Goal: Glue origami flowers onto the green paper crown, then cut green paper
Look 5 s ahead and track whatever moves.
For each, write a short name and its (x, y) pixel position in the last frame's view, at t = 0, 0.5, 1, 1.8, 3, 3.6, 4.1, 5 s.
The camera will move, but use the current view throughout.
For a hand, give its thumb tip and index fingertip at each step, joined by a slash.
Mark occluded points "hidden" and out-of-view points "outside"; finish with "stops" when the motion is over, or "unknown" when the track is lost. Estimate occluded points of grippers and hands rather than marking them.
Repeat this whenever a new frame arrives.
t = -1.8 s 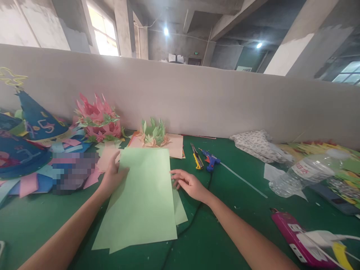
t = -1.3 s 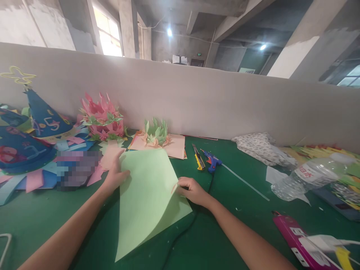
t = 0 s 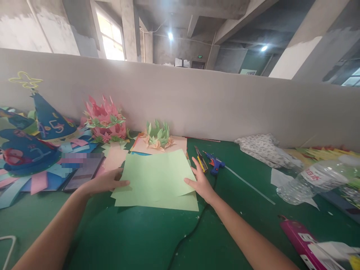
light green paper sheet: (157, 174) (158, 176) (165, 180) (170, 191) (171, 187) stops
light green paper sheet: (160, 201) (132, 179) stops
left hand: (128, 180)/(126, 178) (131, 168)/(127, 170) (154, 167)/(148, 162) (161, 179)/(152, 165) (159, 178)/(157, 173) (159, 179)/(155, 174) (160, 179)/(159, 174) (160, 182)/(159, 173)
right hand: (185, 176)/(194, 157) (187, 173)/(196, 157) (179, 186)/(175, 165) (176, 183)/(177, 171) (175, 181)/(180, 171) stops

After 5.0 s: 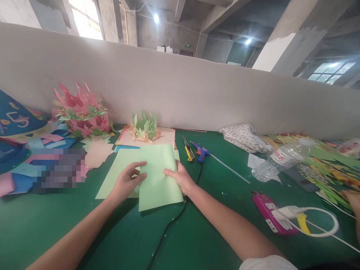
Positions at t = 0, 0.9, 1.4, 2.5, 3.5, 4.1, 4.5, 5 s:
light green paper sheet: (159, 177) (160, 175) (160, 174) (152, 176) stops
left hand: (147, 174)/(146, 165) (146, 171)/(145, 161) (146, 171)/(145, 159) (139, 175)/(138, 164) (136, 175)/(137, 176) (136, 176)/(139, 181) (136, 177)/(136, 177) (136, 176)/(136, 178)
right hand: (164, 170)/(169, 161) (164, 169)/(169, 161) (163, 169)/(170, 160) (159, 186)/(148, 184) (158, 186)/(149, 184) (159, 178)/(153, 174) stops

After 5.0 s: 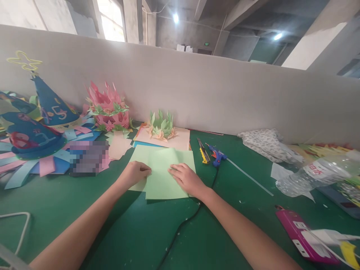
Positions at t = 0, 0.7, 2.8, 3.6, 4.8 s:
light green paper sheet: (165, 174) (165, 175) (157, 166) (152, 170) (143, 167)
yellow utility knife: (202, 153) (202, 153) (202, 153) (203, 145) (186, 182)
left hand: (152, 171)/(152, 174) (151, 172)/(152, 177) (143, 165)/(145, 169) (138, 169)/(135, 174) (161, 182)/(159, 168)
right hand: (174, 175)/(167, 171) (179, 160)/(175, 157) unknown

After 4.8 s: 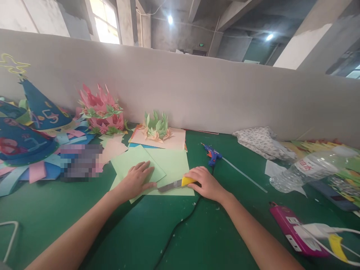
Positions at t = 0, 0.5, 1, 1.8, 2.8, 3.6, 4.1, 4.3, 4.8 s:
light green paper sheet: (138, 169) (139, 169) (139, 170) hidden (140, 174) (140, 177) (141, 183) stops
yellow utility knife: (181, 183) (181, 179) (174, 182) (176, 181) (174, 181) (175, 180) (171, 185) stops
left hand: (156, 184)/(155, 169) (152, 172)/(154, 170) (157, 173)/(158, 171) unknown
right hand: (189, 183)/(184, 177) (190, 180)/(182, 174) (179, 187)/(172, 179) (181, 185)/(174, 177) (179, 184)/(172, 177) (181, 184)/(174, 177) (178, 188)/(170, 181) (177, 188)/(169, 180) (180, 187)/(173, 179)

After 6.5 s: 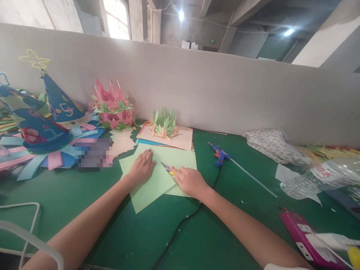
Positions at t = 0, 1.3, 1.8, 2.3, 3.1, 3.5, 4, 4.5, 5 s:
light green paper sheet: (148, 178) (148, 179) (149, 182) (149, 183) (161, 163) (165, 172) (166, 168) (172, 178) (168, 166)
yellow utility knife: (171, 172) (164, 154) (194, 149) (201, 155) stops
left hand: (155, 161)/(154, 153) (155, 162)/(152, 159) (153, 158)/(148, 152) (151, 162)/(147, 149) (148, 155)/(149, 150) (157, 157)/(157, 153) (159, 159)/(159, 152) (175, 174)/(170, 164) (164, 162)/(153, 149)
right hand: (175, 176)/(171, 167) (168, 159)/(165, 152) (197, 154)/(197, 151) (170, 194)/(159, 179) (180, 163)/(181, 167) (184, 157)/(185, 148) (181, 158)/(188, 144) (169, 166)/(183, 146) (177, 164)/(170, 163)

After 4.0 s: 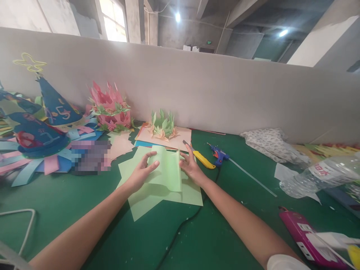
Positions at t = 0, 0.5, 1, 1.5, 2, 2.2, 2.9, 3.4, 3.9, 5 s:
light green paper sheet: (165, 170) (171, 180) (166, 167) (170, 169) (171, 169) (170, 169) (171, 169) (170, 168) (161, 167) (161, 169)
left hand: (158, 161)/(157, 154) (174, 176)/(169, 166) (163, 164)/(152, 151) (161, 163)/(156, 157) (161, 163)/(156, 162) (162, 163)/(157, 163) (161, 164)/(158, 163) (159, 163)/(154, 161) (155, 163)/(156, 164) (154, 165)/(156, 167)
right hand: (180, 160)/(187, 144) (168, 168)/(182, 147) (176, 165)/(168, 164) (171, 171)/(170, 162) (171, 170)/(170, 161) (171, 171)/(171, 161) (171, 170)/(171, 161) (170, 169)/(172, 160) (169, 175)/(161, 174) (166, 183)/(158, 180)

